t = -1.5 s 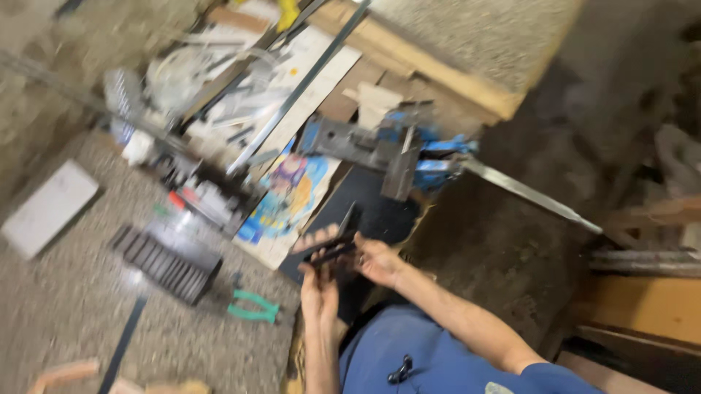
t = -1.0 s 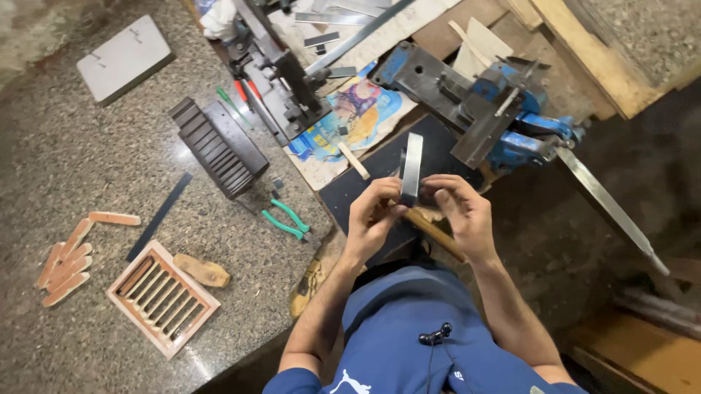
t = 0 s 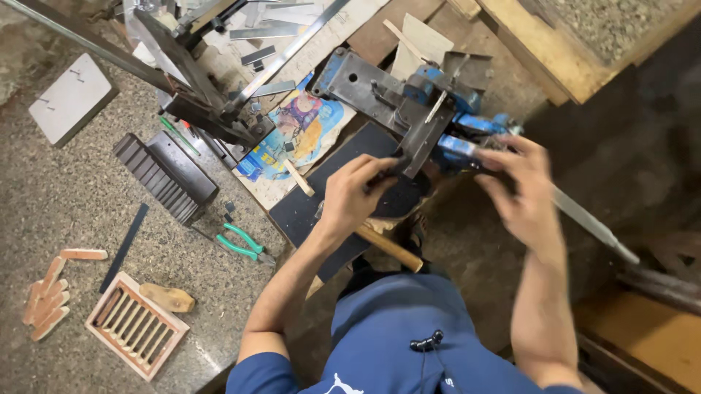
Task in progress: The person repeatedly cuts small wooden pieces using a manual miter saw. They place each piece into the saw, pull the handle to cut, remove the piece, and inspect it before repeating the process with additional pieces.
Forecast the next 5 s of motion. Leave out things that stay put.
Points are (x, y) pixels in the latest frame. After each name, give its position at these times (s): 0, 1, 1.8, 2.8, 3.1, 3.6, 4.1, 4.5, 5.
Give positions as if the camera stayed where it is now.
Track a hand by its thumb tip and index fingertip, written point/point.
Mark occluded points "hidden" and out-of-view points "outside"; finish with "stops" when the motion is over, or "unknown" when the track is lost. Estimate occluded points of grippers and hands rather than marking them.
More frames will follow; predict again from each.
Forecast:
bent dark metal strip: (389, 170) (371, 91) (373, 89) (386, 198) (317, 217) (243, 240) (221, 247) (228, 251) (234, 263)
orange-faced rounded wooden piece: (298, 177) (298, 177) (298, 177) (298, 177) (298, 177) (289, 206) (294, 224) (258, 248) (266, 262)
long steel lever handle of the blue bender: (575, 210) (567, 211) (561, 209) (555, 198) stops
left hand: (394, 182)/(397, 160) (372, 101)/(373, 91) (374, 98)/(373, 89) (372, 198)/(369, 180) (318, 229)/(315, 209) (233, 242)/(234, 231) (213, 252)/(216, 243) (215, 254)/(227, 241) (230, 269)/(234, 268)
right hand: (482, 183)/(487, 161) (604, 236)/(630, 238) (593, 234)/(618, 235) (397, 202)/(392, 186) (335, 200)/(335, 197) (289, 212)/(292, 202) (285, 234)/(288, 221) (264, 268)/(252, 249) (270, 279)/(254, 261)

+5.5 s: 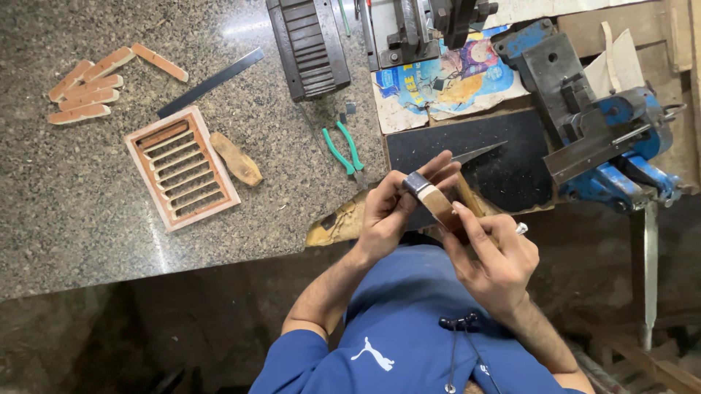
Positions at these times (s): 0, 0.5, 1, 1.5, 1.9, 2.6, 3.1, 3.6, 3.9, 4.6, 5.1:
bent dark metal strip: (425, 188) (424, 199) (445, 175) (462, 183) (465, 180) (461, 176) (445, 177) (437, 171) (484, 169) (615, 62) (599, 68)
orange-faced rounded wooden piece: (440, 207) (438, 217) (443, 192) (453, 196) (457, 193) (458, 188) (443, 178) (350, 102) stops
long steel lever handle of the blue bender: (650, 274) (650, 274) (650, 274) (650, 274) (650, 274) (650, 274) (650, 274) (650, 274) (650, 274) (622, 272) (636, 300)
left hand: (417, 194)/(421, 196) (421, 205)/(423, 201) (405, 171)/(421, 149) (408, 177)/(421, 156) (415, 176)/(425, 155) (411, 175)/(423, 171) (410, 191)/(410, 177) (406, 168)/(411, 171) (440, 177)/(444, 169) (554, 84)/(573, 81) (553, 79)/(572, 76)
right hand: (446, 228)/(459, 204) (445, 226)/(463, 204) (457, 216)/(478, 183) (490, 215)/(496, 183) (494, 210)/(502, 179) (501, 203)/(491, 182) (492, 178)/(465, 168) (477, 167)/(454, 161) (524, 169)/(511, 152) (627, 302)/(646, 316) (663, 331)/(681, 340)

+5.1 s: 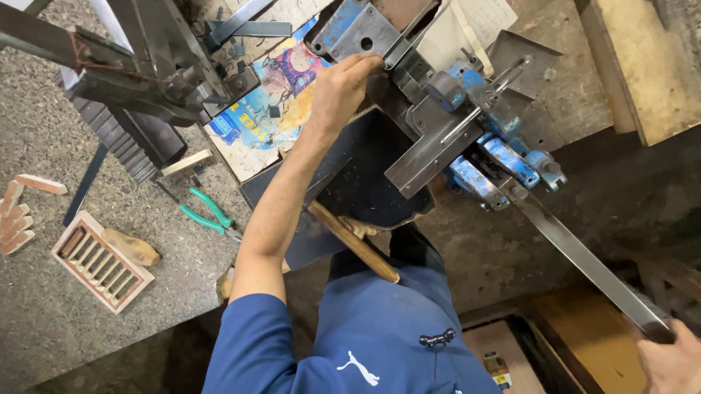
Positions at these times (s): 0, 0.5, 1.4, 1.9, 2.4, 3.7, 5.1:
bent dark metal strip: (414, 34) (412, 37) (412, 39) (306, 92) (120, 226) (145, 249) (151, 288)
orange-faced rounded wooden piece: (186, 162) (186, 162) (186, 162) (186, 162) (186, 162) (261, 193) (196, 277)
long steel lever handle of the blue bender: (588, 266) (569, 250) (578, 253) (558, 251) stops
left hand: (369, 67)/(383, 58) (377, 64)/(388, 55) (368, 73)/(385, 58) (291, 144)/(278, 133) (101, 257)/(99, 241) (117, 266)/(128, 256) (125, 306)/(143, 291)
right hand: (618, 301)/(644, 308) (587, 283)/(616, 295) (592, 286)/(622, 289) (562, 245)/(589, 238) (211, 205)/(201, 191) (249, 208)/(229, 199) (191, 288)/(145, 292)

